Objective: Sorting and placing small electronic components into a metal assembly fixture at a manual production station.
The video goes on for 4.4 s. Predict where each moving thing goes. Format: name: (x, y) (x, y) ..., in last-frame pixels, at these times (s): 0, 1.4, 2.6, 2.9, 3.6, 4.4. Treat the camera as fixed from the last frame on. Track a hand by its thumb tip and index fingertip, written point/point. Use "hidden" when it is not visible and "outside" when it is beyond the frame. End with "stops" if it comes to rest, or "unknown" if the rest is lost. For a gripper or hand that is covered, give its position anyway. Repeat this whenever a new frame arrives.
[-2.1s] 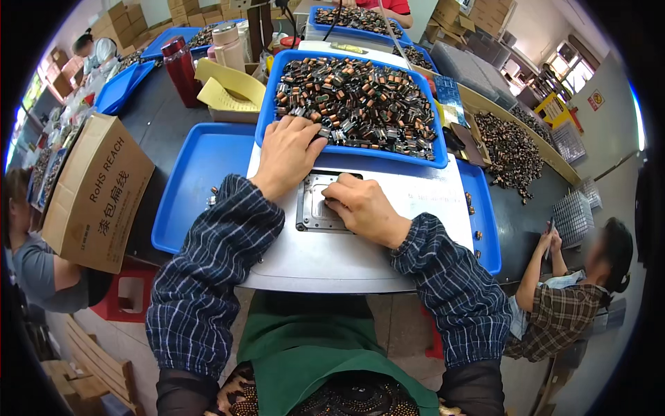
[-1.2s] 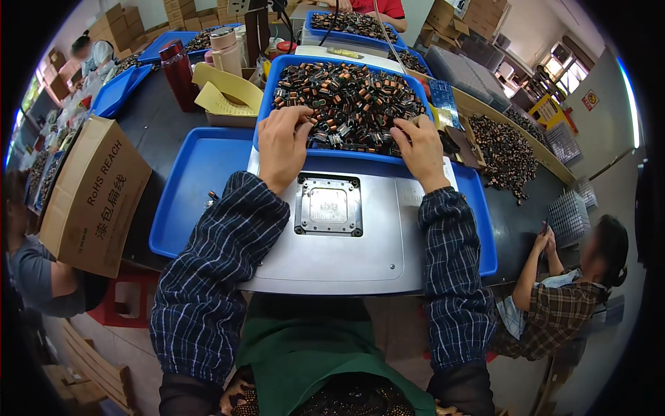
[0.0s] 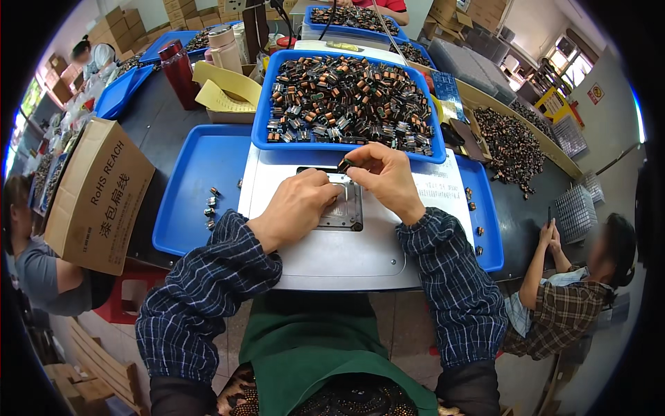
small copper coil inductor: hidden (394, 127) (353, 153) (336, 185) (324, 191) hidden
small copper coil inductor: hidden hidden (330, 198) (242, 178) hidden hidden
left hand: (330, 203)/(335, 196) (290, 128)/(289, 117) (326, 202)/(331, 193) (240, 185)/(240, 170) (294, 150)/(283, 132) (287, 131)/(287, 127)
right hand: (350, 171)/(348, 159) (400, 133)/(396, 119) (364, 145)/(351, 138) (340, 191)/(332, 175) (335, 199)/(323, 195) (386, 129)/(379, 121)

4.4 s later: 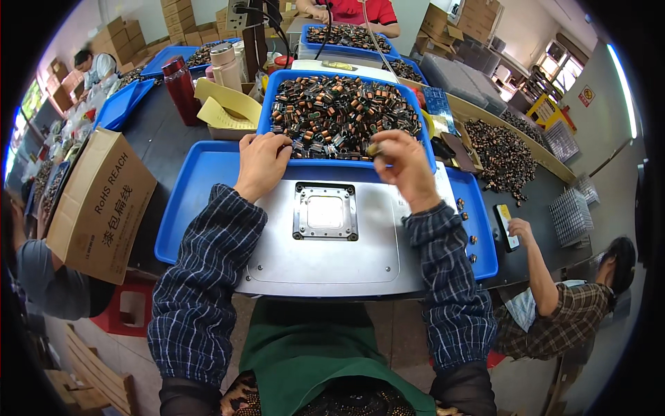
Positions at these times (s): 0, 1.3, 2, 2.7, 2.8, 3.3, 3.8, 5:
small copper coil inductor: (373, 150) (358, 164) (343, 180) (337, 188) (338, 188) (339, 190) (329, 205) hidden
left hand: (288, 147)/(288, 143) (328, 214)/(336, 206) (329, 215)/(337, 207) (326, 214)/(331, 203) (329, 213)/(333, 204) (327, 213)/(334, 205) (237, 189)/(235, 175) (298, 180)/(307, 170)
right hand: (381, 144)/(374, 138) (364, 162)/(359, 152) (344, 184)/(339, 170) (340, 195)/(336, 181) (341, 192)/(339, 180) (342, 194)/(340, 181) (331, 211)/(327, 202) (346, 188)/(341, 182)

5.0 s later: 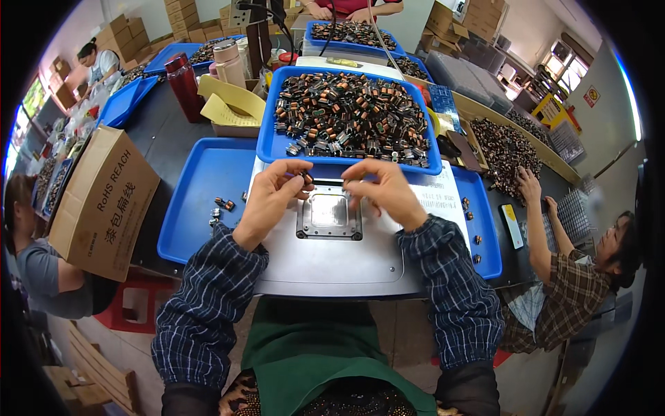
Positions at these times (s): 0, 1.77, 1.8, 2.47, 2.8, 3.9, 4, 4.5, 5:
small copper coil inductor: (306, 178) (312, 177) (314, 175) (277, 140) (273, 167) (316, 196) (322, 205) (334, 210) (227, 185)
small copper coil inductor: (346, 185) (328, 209) (330, 209) hidden hidden (331, 202) (356, 172) hidden hidden
left hand: (301, 179)/(310, 168) (310, 183)/(315, 170) (310, 182)/(316, 168) (281, 153)/(285, 137) (279, 162)/(281, 148) (314, 199)/(320, 187) (319, 206)/(326, 195) (330, 213)/(337, 204) (225, 189)/(225, 176)
right hand: (349, 187)/(344, 181) (332, 212)/(329, 205) (333, 210)/(330, 203) (317, 193)/(308, 191) (312, 195)/(308, 197) (335, 203)/(329, 199) (360, 176)/(355, 168) (461, 175)/(466, 170) (414, 158)/(412, 144)

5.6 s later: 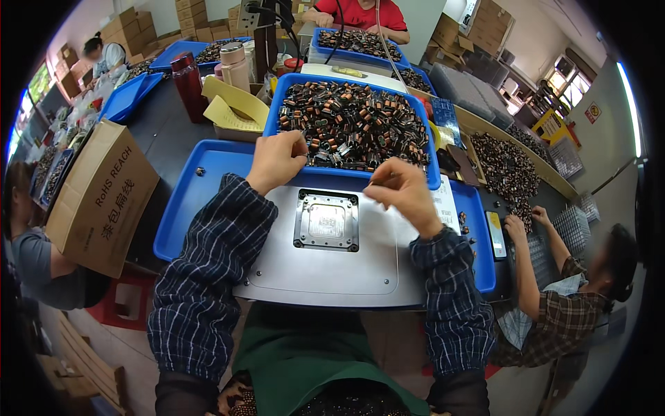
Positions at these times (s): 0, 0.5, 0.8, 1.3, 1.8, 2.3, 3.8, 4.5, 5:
small copper coil inductor: (370, 186) (330, 219) (329, 220) hidden hidden hidden hidden hidden hidden
small copper coil inductor: hidden (306, 174) (316, 186) (328, 213) (335, 220) (251, 195) hidden hidden hidden
small copper coil inductor: hidden hidden hidden hidden (408, 159) (333, 213) hidden hidden hidden
small copper coil inductor: hidden hidden hidden hidden hidden hidden (314, 161) (333, 218) (333, 220)
small copper coil inductor: hidden hidden hidden hidden hidden hidden (404, 160) (356, 187) (345, 198)
left hand: (299, 157)/(298, 155) (309, 180)/(312, 162) (314, 194)/(320, 182) (322, 216)/(330, 205) (326, 220)/(339, 212) (250, 202)/(252, 188) (305, 166)/(308, 151) (328, 221)/(338, 212) (328, 223)/(338, 214)
right hand: (368, 194)/(372, 182) (332, 223)/(328, 214) (333, 224)/(328, 216) (412, 154)/(408, 147) (409, 163)/(410, 151) (339, 218)/(334, 202) (400, 159)/(412, 167) (360, 192)/(358, 181) (350, 203)/(348, 192)

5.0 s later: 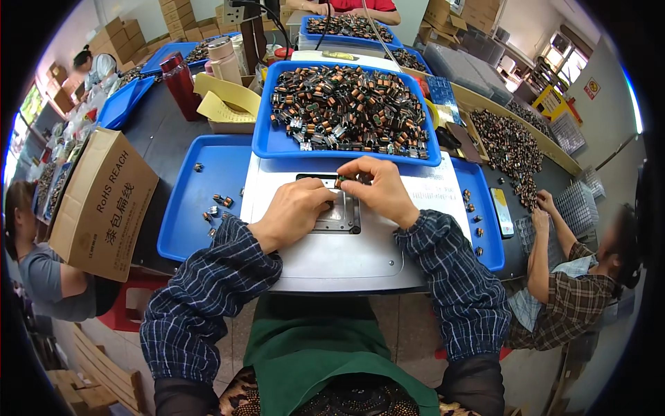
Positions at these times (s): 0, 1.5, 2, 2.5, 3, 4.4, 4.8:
small copper coil inductor: hidden hidden hidden hidden (299, 163) (313, 177) (326, 197)
left hand: (324, 207)/(334, 196) (287, 135)/(295, 116) (283, 140)/(287, 127) (279, 151)/(290, 134) (304, 168)/(306, 158) (310, 182)/(313, 173) (325, 204)/(330, 193)
right hand: (344, 184)/(342, 173) (455, 143)/(464, 132) (415, 135)/(416, 127) (338, 193)/(337, 184) (329, 203)/(321, 191) (341, 178)/(340, 174) (344, 169)/(349, 173)

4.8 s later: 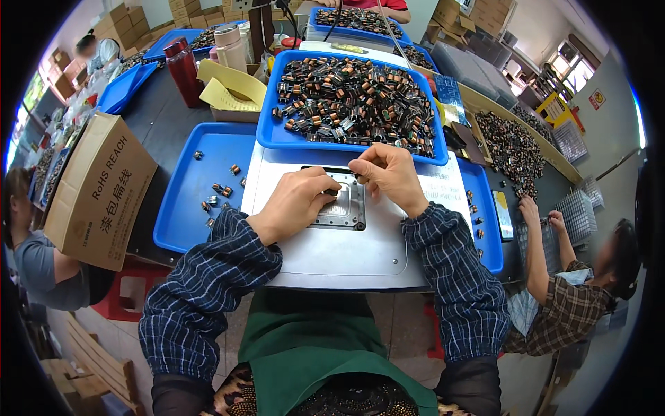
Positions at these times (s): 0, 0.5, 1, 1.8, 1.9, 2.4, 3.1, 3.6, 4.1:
small copper coil inductor: (359, 176) (344, 170) (345, 172) (333, 194) (332, 196) (331, 197) hidden hidden hidden
small copper coil inductor: hidden hidden hidden hidden hidden hidden (319, 169) (333, 193) (335, 197)
small copper coil inductor: hidden hidden hidden hidden hidden hidden hidden (409, 139) (370, 152)
left hand: (330, 199)/(336, 189) (332, 200)/(336, 192) (330, 199)/(335, 192) (225, 188)/(223, 178) (232, 173)/(232, 163) (276, 121)/(282, 117) (322, 173)/(323, 166) (333, 198)/(336, 190) (333, 201)/(339, 193)
right hand: (352, 164)/(356, 169) (347, 177)/(347, 168) (347, 179)/(345, 169) (338, 197)/(332, 187) (336, 199)/(332, 188) (334, 197)/(333, 189) (395, 142)/(401, 137) (411, 140)/(411, 134) (379, 143)/(369, 136)

